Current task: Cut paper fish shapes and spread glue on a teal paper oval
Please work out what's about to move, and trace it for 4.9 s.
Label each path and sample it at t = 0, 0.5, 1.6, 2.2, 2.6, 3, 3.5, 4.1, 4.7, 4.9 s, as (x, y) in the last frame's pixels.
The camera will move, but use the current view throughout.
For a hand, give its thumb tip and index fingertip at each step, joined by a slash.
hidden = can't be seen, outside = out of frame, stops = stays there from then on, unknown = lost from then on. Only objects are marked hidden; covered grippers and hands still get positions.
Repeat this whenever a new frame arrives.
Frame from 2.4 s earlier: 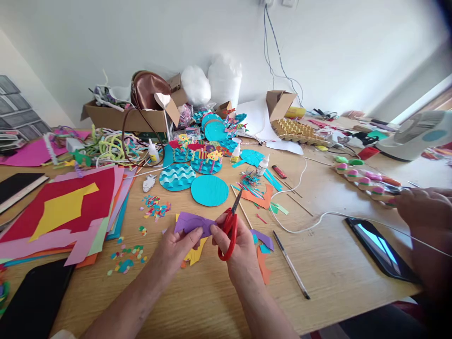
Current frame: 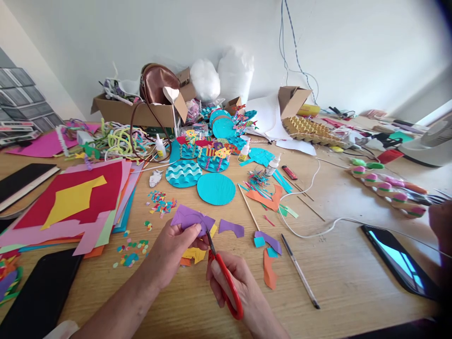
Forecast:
purple paper fish: (193, 219) (193, 220) (195, 224) (194, 224) (194, 225) (194, 227) (194, 229) stops
left hand: (203, 225)/(207, 230) (203, 227)/(206, 234) (204, 230)/(209, 237) (202, 232)/(208, 238) (201, 231)/(206, 237) (202, 235)/(206, 239) (204, 237)/(207, 243) (204, 234)/(207, 243) (205, 237)/(208, 245) (203, 231)/(209, 227)
right hand: (210, 256)/(213, 285) (212, 259)/(214, 287) (211, 260)/(214, 288) (208, 261)/(217, 290) (206, 264)/(215, 291) (207, 264)/(218, 292) (207, 268)/(221, 294) stops

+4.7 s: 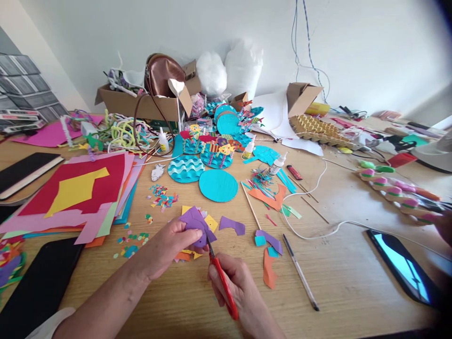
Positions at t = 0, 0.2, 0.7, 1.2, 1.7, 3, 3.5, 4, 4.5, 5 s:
purple paper fish: (197, 225) (197, 226) (200, 227) (206, 231) (208, 233) (205, 234) (199, 235) stops
left hand: (206, 233)/(208, 241) (204, 227)/(210, 224) (207, 227)/(201, 238) (212, 227)/(207, 244) (213, 229)/(209, 247) (211, 232)/(202, 249) (204, 235)/(195, 249) (203, 235)/(195, 249) (208, 231)/(201, 242) (209, 232)/(204, 243)
right hand: (208, 263)/(219, 289) (207, 264)/(218, 290) (210, 263)/(210, 289) (213, 260)/(204, 281) (213, 260)/(205, 278) (215, 261)/(214, 287) (209, 263)/(215, 290) stops

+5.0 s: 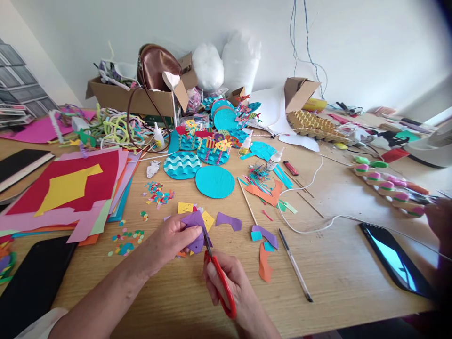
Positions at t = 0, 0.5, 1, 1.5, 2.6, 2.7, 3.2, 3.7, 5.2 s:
left hand: (204, 228)/(200, 239) (202, 231)/(196, 243) (203, 233)/(200, 244) (202, 235)/(199, 246) (207, 231)/(201, 239) (206, 231)/(201, 239) (206, 233)/(200, 239) (206, 232)/(202, 237) (205, 229)/(207, 229)

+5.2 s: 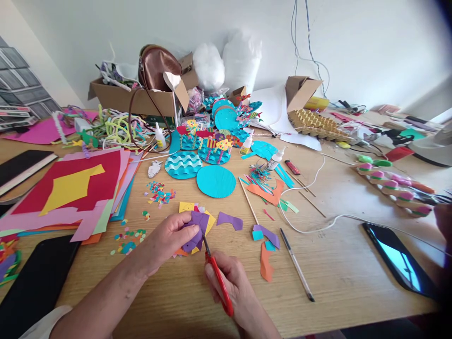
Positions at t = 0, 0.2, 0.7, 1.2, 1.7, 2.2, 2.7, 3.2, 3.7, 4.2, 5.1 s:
purple paper fish: (196, 230) (198, 231) (199, 231) (198, 232) (198, 236) (196, 236) (196, 235) (198, 234) (197, 235) (198, 235) (208, 240)
left hand: (206, 228)/(209, 228) (208, 229)/(209, 233) (209, 229)/(209, 234) (206, 226)/(203, 235) (208, 231)/(207, 237) (203, 231)/(204, 241) (201, 228)/(200, 239) (203, 229)/(197, 239) (202, 229)/(202, 238) (205, 221)/(201, 231) (212, 227)/(212, 232)
right hand: (204, 262)/(215, 284) (204, 259)/(214, 284) (207, 257)/(218, 283) (206, 258)/(216, 283) (204, 261)/(216, 285) (203, 264)/(216, 284) (202, 266)/(214, 284) (203, 264)/(213, 284) (202, 266)/(217, 283) (205, 259)/(210, 284) (213, 258)/(202, 277)

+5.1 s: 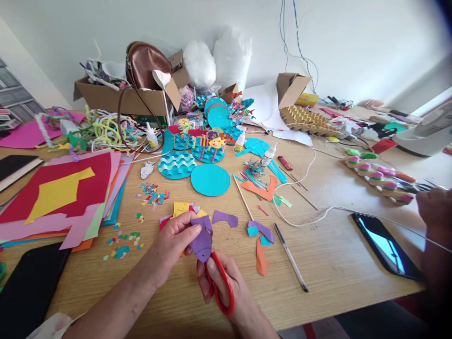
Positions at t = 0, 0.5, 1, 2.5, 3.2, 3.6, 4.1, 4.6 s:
purple paper fish: (202, 239) (202, 240) (207, 241) (210, 243) (210, 245) (209, 248) (207, 249) (204, 253)
left hand: (206, 226)/(206, 231) (207, 227)/(206, 232) (209, 228)/(210, 233) (210, 229)/(210, 239) (211, 227)/(210, 240) (212, 228)/(211, 241) (211, 229)/(211, 240) (212, 234)/(212, 242)
right hand: (208, 257)/(198, 276) (206, 257)/(198, 277) (209, 256)/(196, 273) (213, 257)/(197, 273) (212, 255)/(200, 278) (213, 253)/(207, 280) stops

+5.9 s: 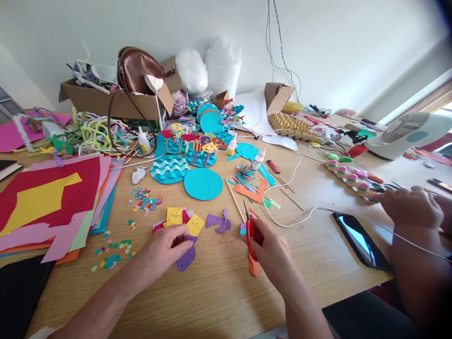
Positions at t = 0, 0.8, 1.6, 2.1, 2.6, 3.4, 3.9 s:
red-handled scissors: (250, 232) (215, 219) (205, 210) (197, 227) (185, 257) (187, 262) (189, 262)
purple paper fish: (186, 255) (186, 239) (161, 215) (149, 211) (142, 209) (146, 213) (148, 214)
left hand: (192, 241)/(188, 250) (185, 233)/(183, 236) (177, 218)/(167, 231) (167, 214)/(165, 228) (164, 210)/(166, 217) (169, 216)/(171, 220) (169, 217)/(171, 222)
right hand: (245, 237)/(248, 239) (200, 227)/(205, 225) (185, 214)/(194, 210) (181, 223)/(188, 231) (169, 250)/(185, 268) (169, 254)/(182, 271) (172, 255)/(185, 272)

